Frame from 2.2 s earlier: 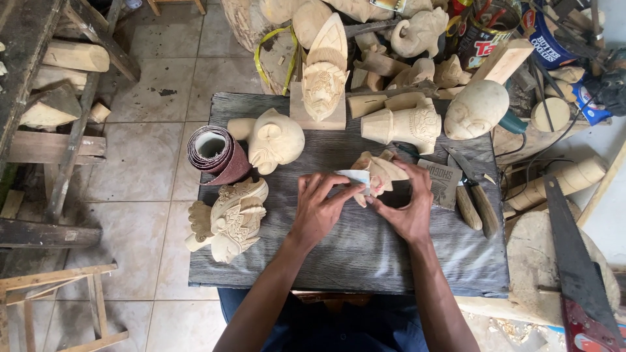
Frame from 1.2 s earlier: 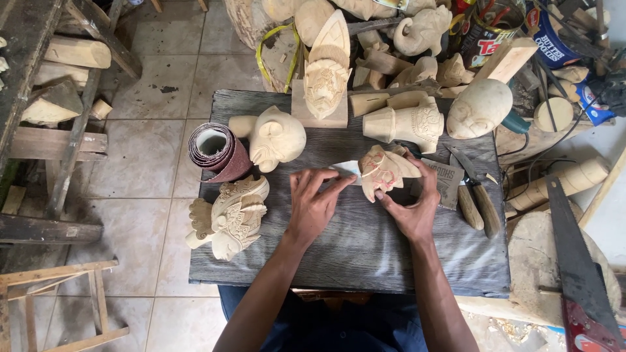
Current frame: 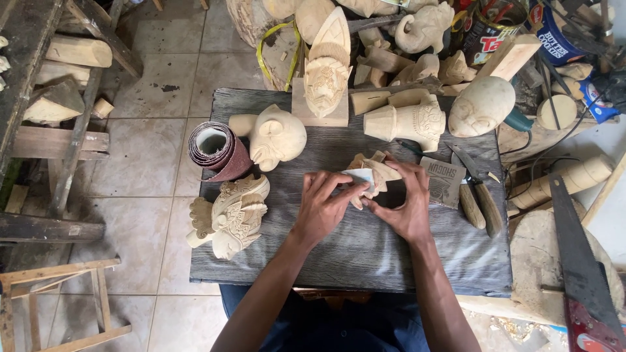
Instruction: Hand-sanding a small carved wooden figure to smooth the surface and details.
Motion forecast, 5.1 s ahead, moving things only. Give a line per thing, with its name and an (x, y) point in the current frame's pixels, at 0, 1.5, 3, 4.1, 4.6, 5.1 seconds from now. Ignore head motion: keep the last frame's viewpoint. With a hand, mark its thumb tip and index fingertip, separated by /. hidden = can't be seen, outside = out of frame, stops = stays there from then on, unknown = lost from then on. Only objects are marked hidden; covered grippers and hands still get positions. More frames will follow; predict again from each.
small folded piece of sandpaper: (361, 178) (360, 177) (361, 174) (352, 169) (373, 189) (366, 182)
left hand: (352, 188)/(364, 188) (353, 187)/(366, 185) (351, 187)/(364, 185) (343, 181)/(359, 177) (366, 196)/(378, 194) (360, 195)/(370, 192)
right hand: (363, 204)/(389, 163) (364, 199)/(393, 161) (364, 200)/(395, 160) (372, 195)/(409, 158) (363, 200)/(383, 166) (364, 199)/(395, 162)

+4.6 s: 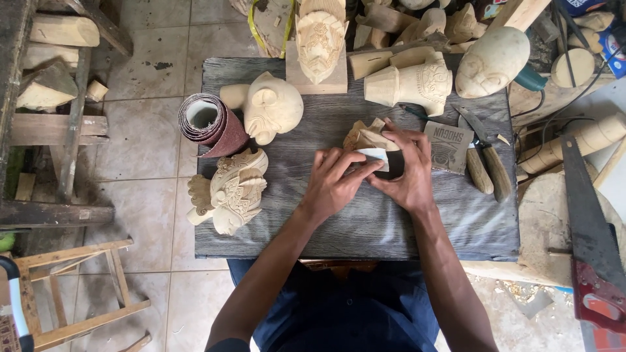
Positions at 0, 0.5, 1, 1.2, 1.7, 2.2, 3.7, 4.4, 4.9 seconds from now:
small wooden carving with red markings: (370, 140) (378, 139) (380, 144) (381, 141) (374, 150) (372, 154) (376, 152) (374, 149) (381, 139)
small folded piece of sandpaper: (374, 157) (366, 151) (352, 137) (359, 142) (347, 133) (349, 135) (347, 133) (356, 139) (365, 150)
left hand: (367, 166)/(378, 162) (359, 164)/(370, 161) (344, 152)/(356, 148) (350, 156)/(362, 153) (337, 148)/(351, 143) (337, 149)/(351, 144) (335, 148)/(349, 139) (345, 151)/(356, 149) (354, 158)/(367, 157)
right hand: (363, 170)/(383, 133) (365, 169)/(396, 127) (370, 170)/(404, 130) (370, 169)/(403, 129) (365, 174)/(394, 134) (369, 178)/(397, 137) (372, 177)/(401, 131) (363, 175)/(391, 134) (369, 168)/(404, 129)

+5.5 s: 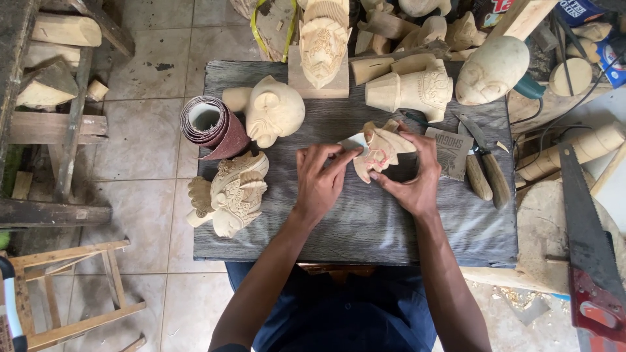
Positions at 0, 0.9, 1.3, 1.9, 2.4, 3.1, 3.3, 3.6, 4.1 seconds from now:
small wooden carving with red markings: (380, 150) (380, 152) (385, 152) (373, 157) (387, 142) (392, 143) (382, 146) (392, 144) (381, 147)
right hand: (369, 175)/(404, 134) (371, 176)/(405, 136) (379, 179)/(417, 136) (360, 183)/(394, 128) (369, 167)/(407, 125) (376, 160)/(417, 129) (370, 164)/(404, 130) (376, 161)/(418, 129) (370, 165)/(405, 130)

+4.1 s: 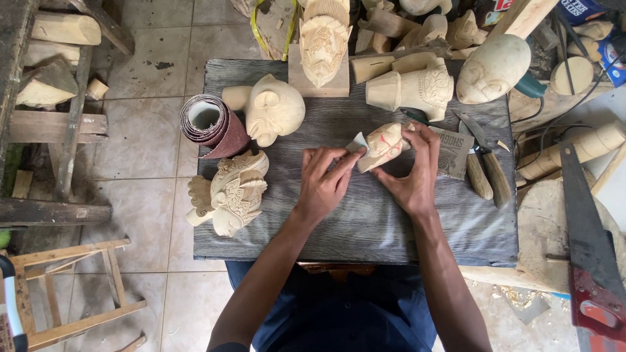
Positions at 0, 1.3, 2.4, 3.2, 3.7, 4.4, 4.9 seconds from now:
small wooden carving with red markings: (381, 146) (387, 140) (392, 140) (400, 136) (383, 144) (380, 147) (400, 136)
small folded piece of sandpaper: (357, 144) (356, 141) (364, 145) (371, 150) (365, 145) (360, 141) (369, 148)
right hand: (370, 164)/(406, 129) (373, 159)/(410, 124) (374, 161)/(414, 124) (379, 158)/(423, 123) (369, 165)/(404, 126) (369, 165)/(404, 129) (381, 157)/(426, 125)

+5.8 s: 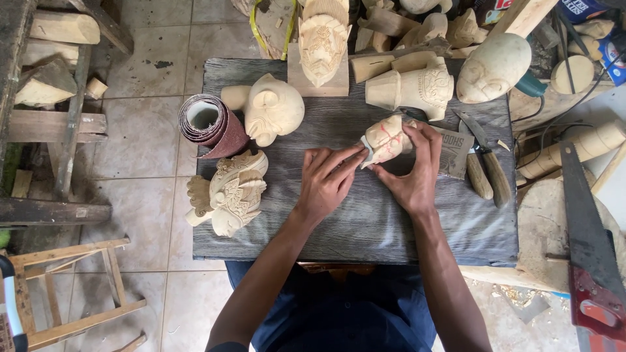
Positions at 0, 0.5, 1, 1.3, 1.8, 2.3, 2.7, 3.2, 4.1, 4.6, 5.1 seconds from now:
small wooden carving with red markings: (386, 140) (402, 134) (394, 136) (396, 135) (397, 136) (386, 140) (404, 134) (386, 141) (390, 138) (406, 133) (390, 138)
right hand: (370, 163)/(406, 125) (381, 154)/(430, 121) (375, 160)/(416, 122) (375, 158)/(420, 122) (377, 158)/(420, 122) (368, 166)/(406, 125) (384, 155)/(433, 122) (369, 167)/(405, 126) (372, 163)/(413, 124) (384, 154)/(434, 122) (372, 162)/(411, 124)

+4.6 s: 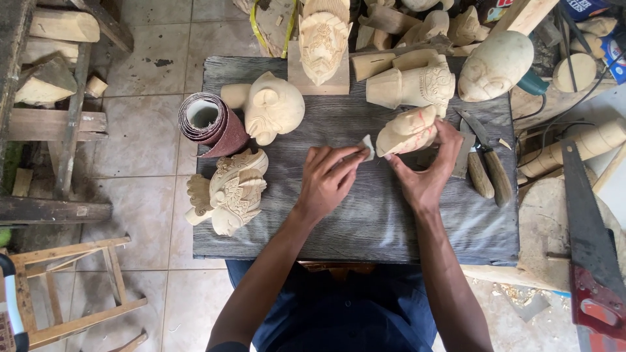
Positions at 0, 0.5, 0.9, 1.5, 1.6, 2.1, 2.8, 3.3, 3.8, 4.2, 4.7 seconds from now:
small wooden carving with red markings: (407, 132) (391, 136) (395, 134) (406, 133) (402, 133) (396, 135) (389, 139) (395, 135) (404, 132) (389, 137) (406, 132)
right hand: (385, 153)/(435, 121) (372, 161)/(412, 122) (376, 158)/(420, 123) (386, 154)/(435, 121) (381, 155)/(429, 119) (377, 158)/(420, 122) (370, 164)/(406, 125) (376, 156)/(422, 121) (386, 153)/(435, 120) (370, 161)/(409, 123) (385, 152)/(435, 120)

